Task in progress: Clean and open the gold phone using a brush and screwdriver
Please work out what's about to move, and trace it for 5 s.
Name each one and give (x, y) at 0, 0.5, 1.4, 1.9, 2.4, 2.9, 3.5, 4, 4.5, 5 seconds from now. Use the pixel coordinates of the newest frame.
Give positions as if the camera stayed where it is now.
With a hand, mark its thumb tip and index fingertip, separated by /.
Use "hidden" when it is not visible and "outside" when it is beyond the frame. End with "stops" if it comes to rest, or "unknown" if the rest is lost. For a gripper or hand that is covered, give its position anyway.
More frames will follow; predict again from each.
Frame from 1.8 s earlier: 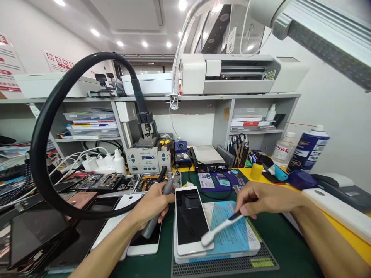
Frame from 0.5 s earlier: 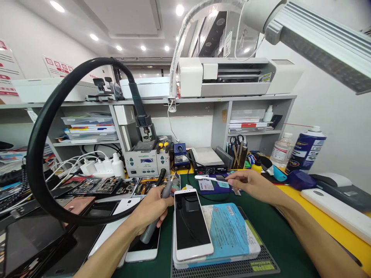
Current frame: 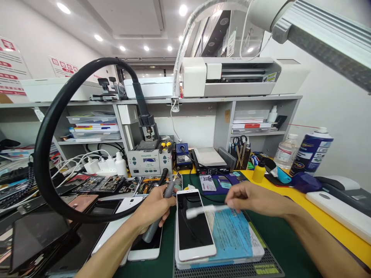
white toothbrush with dark grip: (211, 208) (208, 197) (208, 185) (199, 204) (203, 184) (210, 182) (216, 198) (219, 183) (212, 189) (224, 216)
right hand: (227, 197)/(231, 202) (222, 197)/(226, 203) (218, 186)/(216, 191) (214, 194)/(213, 198) (218, 187)/(217, 191) (222, 187)/(222, 191) (230, 190)/(233, 196) (234, 188)/(236, 194) (235, 191)/(238, 198) (237, 196)/(238, 198)

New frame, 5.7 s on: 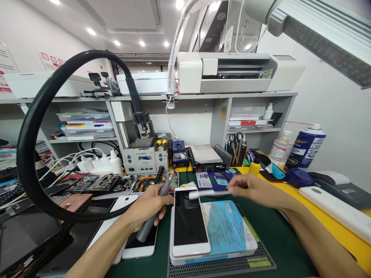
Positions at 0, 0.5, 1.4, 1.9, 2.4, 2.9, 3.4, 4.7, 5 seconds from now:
white toothbrush with dark grip: (213, 193) (205, 203) (200, 192) (204, 215) (209, 209) (218, 209) (218, 180) (212, 187) (206, 196)
left hand: (175, 200)/(174, 190) (175, 200)/(175, 191) (169, 181)/(173, 188) stops
right hand: (231, 190)/(232, 194) (224, 191)/(226, 195) (219, 189)/(217, 192) (220, 193)/(219, 197) (226, 190)/(225, 193) (233, 192)/(230, 195) (233, 185)/(231, 189) (231, 186)/(231, 190) (225, 191)/(225, 196)

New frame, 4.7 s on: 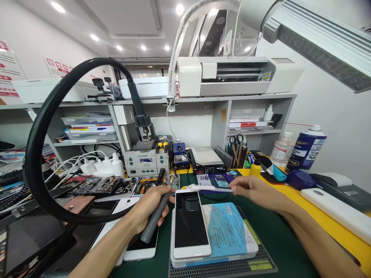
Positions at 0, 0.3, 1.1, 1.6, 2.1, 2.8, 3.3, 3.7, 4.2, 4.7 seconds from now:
white toothbrush with dark grip: (212, 188) (206, 198) (203, 186) (198, 192) (196, 196) (213, 253) (207, 215) (216, 228) (227, 243) (214, 205)
right hand: (231, 187)/(232, 192) (225, 192)/(225, 197) (217, 184)/(214, 186) (214, 187)/(211, 188) (213, 197)/(210, 202) (223, 215)/(220, 221) (228, 210)/(226, 216) (234, 208)/(230, 212) (238, 211)/(236, 217) (239, 206)/(234, 210)

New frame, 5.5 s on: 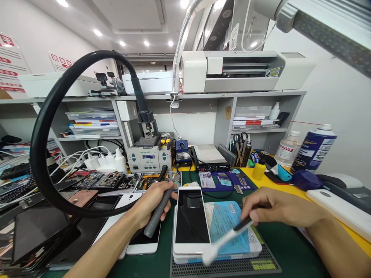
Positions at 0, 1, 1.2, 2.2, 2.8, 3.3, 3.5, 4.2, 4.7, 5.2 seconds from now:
white toothbrush with dark grip: (230, 235) (218, 202) (213, 186) (211, 177) (202, 192) (207, 183) (219, 251) (216, 183) (219, 189) (226, 225)
right hand: (246, 212)/(240, 218) (238, 195)/(234, 200) (232, 190)/(230, 195) (226, 182)/(222, 184) (221, 188)/(218, 191) (223, 184)/(220, 187) (229, 222)/(229, 231) (233, 184)/(231, 189) (241, 194)/(237, 198) (246, 212)/(244, 216)

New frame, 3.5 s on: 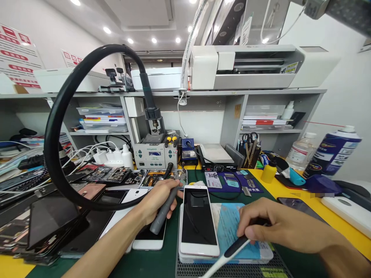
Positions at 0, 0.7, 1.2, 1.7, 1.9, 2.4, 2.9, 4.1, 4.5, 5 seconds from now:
white toothbrush with dark grip: (227, 254) (224, 184) (226, 190) (234, 227) (230, 185) (228, 182) (225, 198) (231, 181) (231, 184) (221, 200)
right hand: (238, 225)/(237, 234) (243, 186)/(239, 190) (251, 197)/(246, 200) (257, 216)/(254, 220) (249, 189)/(245, 193) (247, 188)/(243, 192) (246, 196)/(245, 199) (247, 186)/(247, 192) (249, 187)/(251, 193) (240, 197)/(241, 200)

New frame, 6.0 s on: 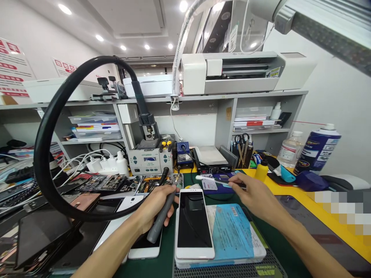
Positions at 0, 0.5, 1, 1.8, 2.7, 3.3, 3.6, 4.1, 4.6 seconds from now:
white toothbrush with dark grip: (217, 181) (203, 192) (204, 190) (215, 251) (221, 208) (223, 193) (243, 260) (212, 231) (240, 250)
gray screwdriver: (162, 215) (163, 214) (163, 214) (163, 212) (160, 212) (158, 208) (155, 207) (145, 205) (147, 209)
left hand: (177, 185)/(179, 190) (177, 185)/(180, 191) (175, 185)/(179, 189) (174, 183)/(177, 188) (173, 183)/(177, 187) (177, 182)/(174, 186) (176, 183)/(172, 184) (160, 180)/(161, 180) (160, 182)/(162, 181)
right hand: (229, 186)/(229, 189) (223, 193)/(224, 198) (220, 189)/(220, 192) (231, 222)/(230, 227) (245, 207)/(243, 211) (244, 192)/(237, 196) (256, 224)/(250, 230) (233, 215)/(228, 221) (236, 226)/(232, 235)

